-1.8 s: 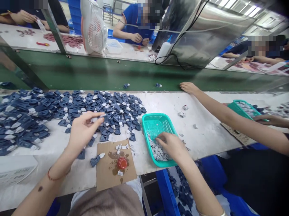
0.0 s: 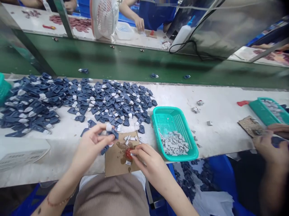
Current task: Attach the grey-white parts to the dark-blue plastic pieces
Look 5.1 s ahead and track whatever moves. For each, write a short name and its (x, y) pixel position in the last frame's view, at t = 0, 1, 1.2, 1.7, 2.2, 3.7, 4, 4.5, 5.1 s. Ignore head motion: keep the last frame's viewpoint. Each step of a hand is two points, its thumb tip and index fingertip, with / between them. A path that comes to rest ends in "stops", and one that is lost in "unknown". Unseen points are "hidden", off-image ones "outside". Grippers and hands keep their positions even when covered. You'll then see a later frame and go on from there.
dark-blue plastic piece with white tip: (112, 131) (125, 156) (127, 156) (125, 158) (127, 163) hidden hidden hidden hidden
dark-blue plastic piece with white tip: (154, 76) (154, 76) (154, 76) (154, 76) (154, 76) (154, 76) (133, 54) (182, 11) (125, 123)
small grey-white part: (131, 154) (134, 157) (131, 159) (128, 164) hidden hidden hidden hidden hidden
left hand: (115, 134)/(113, 129) (124, 160)/(124, 154) (127, 161)/(125, 156) (127, 164)/(125, 159) (127, 165)/(133, 161) (107, 69)/(107, 67) (113, 75)/(114, 73) (123, 62)/(117, 59) (124, 123)/(120, 119)
right hand: (135, 155)/(131, 156) (134, 157)/(133, 156) (131, 160)/(130, 157) (129, 165)/(127, 161) (130, 154)/(120, 152) (165, 129)/(163, 131) (167, 127)/(164, 129) (166, 128)/(165, 133) (164, 129)/(162, 130)

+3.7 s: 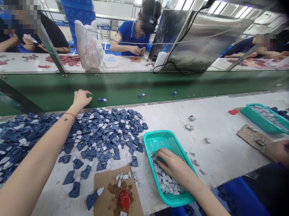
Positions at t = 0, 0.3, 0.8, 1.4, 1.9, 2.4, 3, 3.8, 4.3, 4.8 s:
dark-blue plastic piece with white tip: (102, 100) (99, 100) (98, 96) (101, 171) (98, 207) outside outside outside outside outside
small grey-white part: hidden hidden hidden (154, 159) (127, 198) (120, 204) (121, 207) outside outside hidden
left hand: (93, 99)/(94, 97) (99, 103)/(101, 101) (102, 98)/(97, 95) (101, 172)/(99, 162) (97, 211)/(98, 197) outside/(102, 213) outside/(105, 213) outside outside outside
right hand: (157, 158)/(156, 161) (159, 155)/(157, 158) (158, 159)/(158, 164) (156, 159)/(154, 161) (130, 202)/(126, 201) (122, 207)/(122, 212) (122, 207)/(120, 210) outside outside (108, 213)/(97, 208)

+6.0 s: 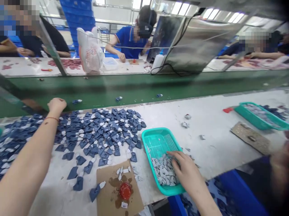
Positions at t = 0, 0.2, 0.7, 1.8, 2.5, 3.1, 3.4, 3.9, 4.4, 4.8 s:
dark-blue plastic piece with white tip: (77, 101) (76, 101) (101, 110) hidden hidden hidden hidden hidden hidden hidden
dark-blue plastic piece with white tip: (119, 98) (119, 98) (119, 98) (96, 99) (102, 194) (107, 201) (108, 200) (112, 199) (110, 203) (114, 204)
small grey-white part: hidden hidden hidden hidden (124, 191) (122, 192) (121, 194) (115, 205) (111, 210) hidden
left hand: (70, 97)/(67, 95) (78, 101)/(76, 102) (102, 113)/(104, 110) (100, 101)/(98, 98) (101, 199)/(100, 190) (106, 204)/(106, 198) (105, 204)/(106, 200) (110, 207)/(108, 200) (109, 210)/(108, 206) (112, 211)/(109, 207)
right hand: (173, 157)/(166, 154) (168, 156)/(162, 153) (164, 152)/(160, 156) (163, 152)/(159, 152) (129, 192)/(125, 193) (125, 195)/(121, 200) (125, 196)/(120, 199) (115, 209)/(115, 203) (113, 211)/(110, 214) (117, 196)/(108, 193)

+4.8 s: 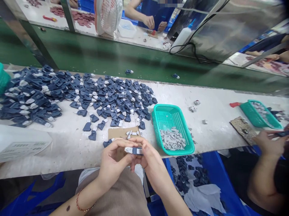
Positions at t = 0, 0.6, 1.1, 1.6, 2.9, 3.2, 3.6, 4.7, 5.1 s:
dark-blue plastic piece with white tip: (133, 151) (136, 144) (106, 91) hidden hidden hidden hidden hidden hidden
dark-blue plastic piece with white tip: (129, 71) (129, 71) (129, 71) (129, 71) (133, 141) (128, 144) (127, 149) (121, 149) (122, 150)
small grey-white part: hidden hidden hidden (169, 126) (141, 139) (134, 143) (134, 147) (135, 148) (133, 148)
left hand: (135, 152)/(133, 148) (130, 152)/(144, 144) (112, 93)/(111, 89) (102, 58)/(100, 60) (139, 142)/(139, 136) (131, 145)/(131, 139) (129, 149)/(130, 142) (124, 150)/(124, 144) (122, 149)/(122, 144)
right hand: (142, 142)/(130, 140) (140, 136)/(125, 136) (170, 129)/(165, 128) (170, 124)/(170, 128) (142, 139)/(140, 138) (138, 146)/(132, 142) (137, 151)/(131, 145) (140, 149)/(137, 145) (136, 149)/(133, 148)

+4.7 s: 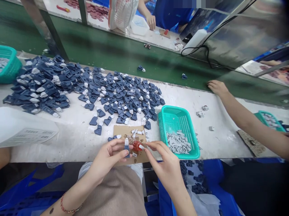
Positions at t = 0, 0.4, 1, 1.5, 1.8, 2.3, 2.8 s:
dark-blue plastic piece with white tip: (127, 147) (127, 148) (130, 148) (134, 149) (133, 150) (134, 152) (140, 157)
small grey-white part: (141, 147) (139, 147) (142, 146) (140, 151) (138, 153) hidden hidden
left hand: (131, 148)/(130, 142) (129, 147)/(129, 142) (133, 150)/(131, 147) (138, 153)/(136, 148) (137, 154)/(136, 149) (139, 157)/(139, 151) (136, 157)/(145, 155)
right hand: (146, 148)/(144, 145) (142, 148)/(139, 147) (144, 148)/(143, 149) (142, 152)/(139, 151) (140, 154)/(138, 154) (141, 146)/(132, 144) (143, 144)/(130, 143)

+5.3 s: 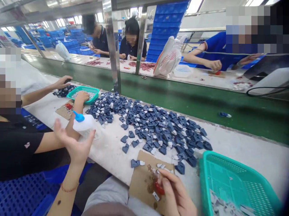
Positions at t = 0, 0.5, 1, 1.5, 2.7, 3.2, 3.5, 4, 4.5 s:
white glue bottle with blue nozzle: (89, 128) (109, 179) (115, 210) (117, 208) (115, 209) (116, 209) (118, 210) (121, 204) hidden
left hand: (95, 131)/(62, 121) (114, 200)/(118, 162) outside/(144, 196) outside/(145, 189) (148, 215)/(143, 185) (146, 213)/(144, 185) outside/(147, 193) outside/(145, 190) unknown
right hand: (164, 178)/(159, 172) (106, 211)/(125, 176) outside/(125, 188) (130, 215)/(126, 184) (130, 214)/(128, 186) (132, 215)/(127, 188) (133, 214)/(127, 187) outside/(129, 183) (200, 205)/(190, 194)

